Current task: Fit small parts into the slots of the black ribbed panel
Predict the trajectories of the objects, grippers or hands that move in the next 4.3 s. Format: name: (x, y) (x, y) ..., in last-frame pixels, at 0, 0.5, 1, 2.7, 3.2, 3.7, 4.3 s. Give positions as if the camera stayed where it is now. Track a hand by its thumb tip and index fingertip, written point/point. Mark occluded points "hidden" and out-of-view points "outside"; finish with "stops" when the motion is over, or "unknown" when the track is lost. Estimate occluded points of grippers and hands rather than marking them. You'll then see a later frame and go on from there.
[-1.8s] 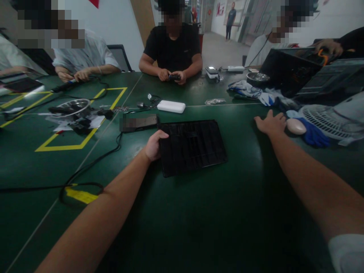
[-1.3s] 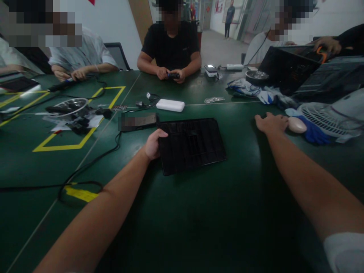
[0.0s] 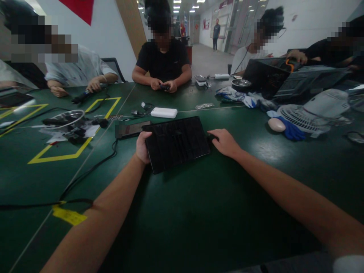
black ribbed panel: (177, 143) (177, 142) (177, 143) (125, 197) (162, 163) (168, 154) (162, 170)
small black plastic bracket: (211, 137) (212, 137) (213, 140) (203, 140) (203, 140) (203, 140) (199, 142)
right hand: (213, 138)/(205, 132) (208, 138)/(205, 132) (206, 144)/(206, 140) (186, 167)/(182, 155) (196, 149)/(191, 153) (195, 151)/(194, 158) (198, 150)/(196, 137)

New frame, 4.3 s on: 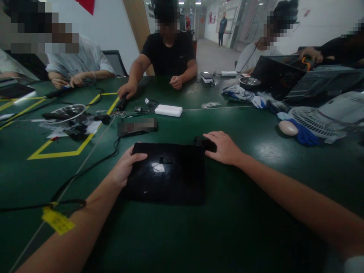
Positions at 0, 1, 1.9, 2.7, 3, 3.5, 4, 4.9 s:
black ribbed panel: (166, 173) (185, 150) (185, 151) stops
small black plastic bracket: (206, 143) (222, 127) (193, 116) (184, 132) (183, 131) (184, 128) (182, 122) (184, 133)
left hand: (149, 156)/(146, 148) (168, 137)/(163, 133) stops
right hand: (204, 151)/(202, 138) (221, 125)/(221, 118) (187, 129)/(182, 118) (186, 136)/(180, 136) (185, 137)/(179, 136) (174, 132)/(182, 131) (181, 127)/(182, 124) (189, 138)/(179, 135)

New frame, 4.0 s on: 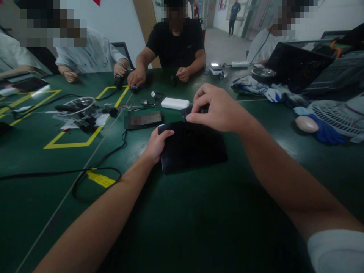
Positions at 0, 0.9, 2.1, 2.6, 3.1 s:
small black plastic bracket: (190, 114) (192, 126) (190, 132) (190, 133) hidden
left hand: (173, 132)/(171, 128) (174, 132)/(171, 128) (167, 135)/(164, 135) (169, 126)/(168, 122) (199, 134)/(197, 130)
right hand: (189, 119)/(190, 117) (197, 131)/(186, 128) (219, 113)/(219, 104) (224, 128)/(222, 129) (226, 129)/(224, 129)

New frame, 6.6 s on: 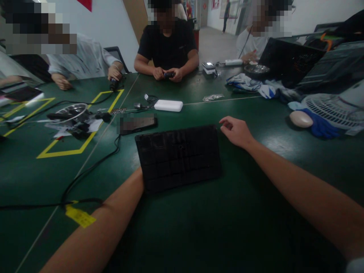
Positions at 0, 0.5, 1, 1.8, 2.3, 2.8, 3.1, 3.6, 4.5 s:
black ribbed panel: hidden hidden (180, 140) (186, 138) (185, 140) (186, 139) stops
right hand: (222, 128)/(219, 125) (223, 125)/(219, 126) (221, 128)/(221, 129) (202, 124)/(203, 120) (192, 132)/(190, 131) (191, 128)/(190, 126) (185, 119)/(179, 108) (189, 129)/(177, 120) (186, 128)/(178, 114)

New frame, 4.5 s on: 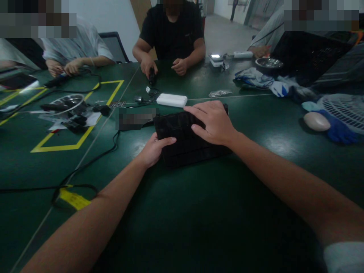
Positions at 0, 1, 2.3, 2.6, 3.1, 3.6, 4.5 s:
right hand: (191, 126)/(183, 110) (196, 124)/(188, 109) (194, 126)/(188, 109) (195, 124)/(188, 109) (198, 122)/(188, 109) (199, 124)/(188, 109) (197, 128)/(188, 108)

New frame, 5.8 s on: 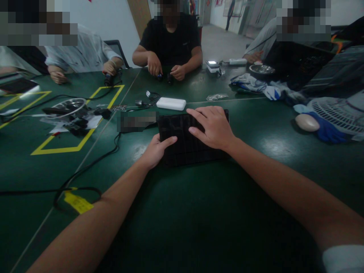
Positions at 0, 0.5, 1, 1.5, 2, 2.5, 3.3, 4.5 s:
right hand: (190, 129)/(188, 111) (192, 127)/(188, 111) (194, 124)/(188, 112) (192, 128)/(188, 111) (192, 125)/(187, 111) (197, 123)/(187, 112) (194, 126)/(187, 112) (193, 129)/(188, 112)

